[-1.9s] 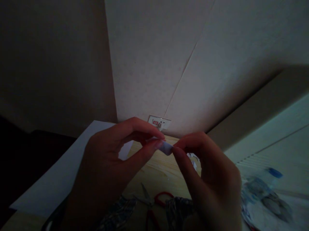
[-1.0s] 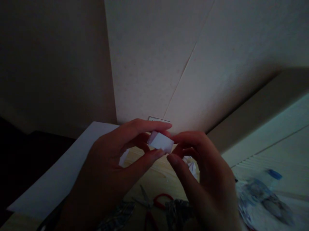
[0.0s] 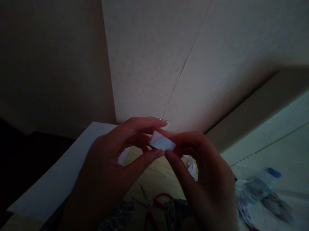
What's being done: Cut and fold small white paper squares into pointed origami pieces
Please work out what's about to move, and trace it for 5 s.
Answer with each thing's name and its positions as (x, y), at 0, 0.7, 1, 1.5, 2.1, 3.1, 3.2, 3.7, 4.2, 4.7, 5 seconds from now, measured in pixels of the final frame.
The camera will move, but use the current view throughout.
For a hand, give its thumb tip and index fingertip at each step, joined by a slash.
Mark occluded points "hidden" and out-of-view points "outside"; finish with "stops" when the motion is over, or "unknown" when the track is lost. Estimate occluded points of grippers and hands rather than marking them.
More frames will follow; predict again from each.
small white paper square: (162, 142) (164, 142) (168, 141) (169, 140) (171, 140) (172, 140) (172, 141) (169, 146) (168, 146) (165, 148) (161, 146)
left hand: (158, 146)/(166, 126) (158, 142)/(165, 131) (158, 141)/(158, 140) (157, 140)/(162, 145) (155, 140)/(167, 143) (158, 141)/(166, 144) (158, 142)/(165, 147) (161, 143)/(165, 148) (160, 148)/(165, 152) (161, 140)/(166, 146) (178, 127)/(176, 126)
right hand: (167, 148)/(168, 145) (176, 147)/(170, 155) (173, 149)/(170, 158) (170, 148)/(166, 158) (169, 149)/(166, 160) (169, 148)/(167, 161) (169, 148)/(168, 161) (168, 147)/(167, 145) (163, 147)/(162, 145) (164, 149)/(160, 145) (164, 148)/(158, 149)

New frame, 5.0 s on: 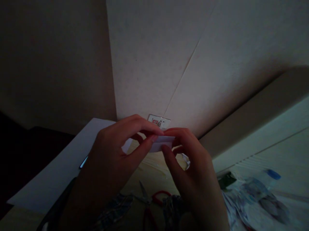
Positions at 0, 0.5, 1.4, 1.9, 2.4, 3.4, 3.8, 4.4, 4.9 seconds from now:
small white paper square: (161, 143) (157, 146) (164, 136) (165, 139) (165, 139) (162, 143) (162, 142) (163, 146) (160, 141)
left hand: (180, 125)/(177, 124) (151, 133)/(160, 136) (154, 136)/(163, 129) (157, 134)/(163, 132) (154, 135)/(164, 133) (157, 137)/(164, 141) (159, 137)/(164, 138) (161, 140)/(163, 146) (159, 139)/(161, 142)
right hand: (164, 146)/(158, 146) (166, 144)/(163, 152) (170, 142)/(163, 153) (167, 143)/(160, 152) (169, 141)/(163, 146) (166, 139)/(165, 141) (165, 141)/(163, 150) (168, 142)/(163, 151) (165, 142)/(163, 151)

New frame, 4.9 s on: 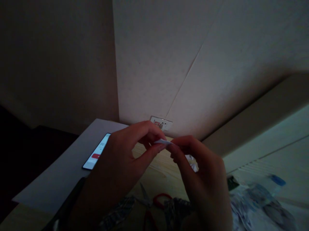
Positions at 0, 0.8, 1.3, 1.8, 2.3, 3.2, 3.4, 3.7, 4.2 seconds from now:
small white paper square: (164, 144) (167, 147) (169, 146) (170, 144) (170, 143) (170, 141) (171, 143) (170, 144) (165, 144)
left hand: (163, 141)/(164, 144) (164, 139)/(165, 151) (165, 137)/(171, 143) (164, 140)/(170, 143) (162, 138)/(170, 140) (156, 134)/(164, 137) (160, 139)/(162, 141) (163, 141)/(164, 148) (155, 142)/(163, 144)
right hand: (168, 145)/(166, 154) (172, 145)/(169, 161) (167, 146)/(165, 156) (175, 143)/(171, 159) (177, 142)/(171, 162) (180, 141)/(173, 160) (181, 142)/(174, 162) (181, 141)/(171, 150) (170, 145)/(165, 145)

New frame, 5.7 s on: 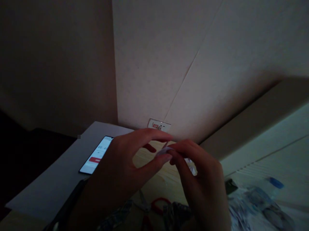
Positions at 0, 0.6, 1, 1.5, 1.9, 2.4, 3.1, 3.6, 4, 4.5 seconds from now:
small white paper square: (165, 150) (167, 150) (162, 154) (160, 149) (159, 153) (163, 151) (169, 151) (164, 140) (164, 146) (166, 151)
left hand: (168, 150)/(173, 143) (162, 145)/(163, 149) (162, 142)/(166, 147) (157, 135)/(158, 132) (155, 137)/(161, 140) (158, 137)/(165, 144) (156, 148)/(166, 147) (153, 140)/(157, 145) (156, 147)/(165, 148) (159, 143)/(166, 137)
right hand: (172, 150)/(163, 158) (172, 147)/(169, 154) (173, 149)/(164, 158) (170, 152)/(174, 143) (169, 155)/(168, 154) (174, 150)/(173, 152) (177, 147)/(176, 150) (176, 150)/(174, 153) (171, 148)/(171, 144) (172, 151)/(173, 153)

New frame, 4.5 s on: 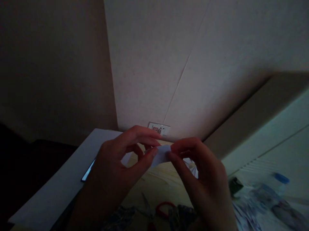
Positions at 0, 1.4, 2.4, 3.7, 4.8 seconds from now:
small white paper square: (162, 154) (158, 146) (159, 149) (160, 148) (165, 149)
left hand: (155, 146)/(161, 141) (149, 142)/(156, 141) (151, 143)/(162, 143) (158, 149)/(170, 145) (156, 146)/(166, 147)
right hand: (169, 153)/(169, 156) (169, 153)/(171, 152) (168, 153)/(165, 156) (170, 151)/(165, 153) (176, 147)/(174, 148)

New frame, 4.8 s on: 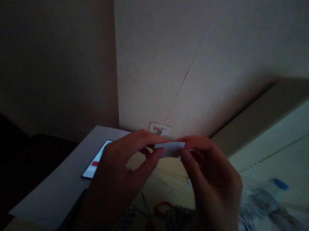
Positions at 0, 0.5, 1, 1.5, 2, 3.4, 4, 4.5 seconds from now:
small white paper square: (170, 150) (167, 152) (164, 150) (161, 152) (164, 153) (168, 160) (172, 160) (173, 159)
left hand: (160, 147)/(170, 148) (157, 142)/(167, 141) (150, 138)/(162, 139) (150, 138)/(162, 141) (152, 140)/(165, 144) (164, 149)/(174, 146) (162, 150)/(175, 148) (165, 150)/(175, 145)
right hand: (180, 149)/(179, 149) (177, 151)/(173, 160) (175, 152)/(179, 138) (161, 164)/(165, 148) (165, 161)/(170, 163) (172, 153)/(171, 162) (176, 148)/(177, 156) (180, 147)/(179, 156)

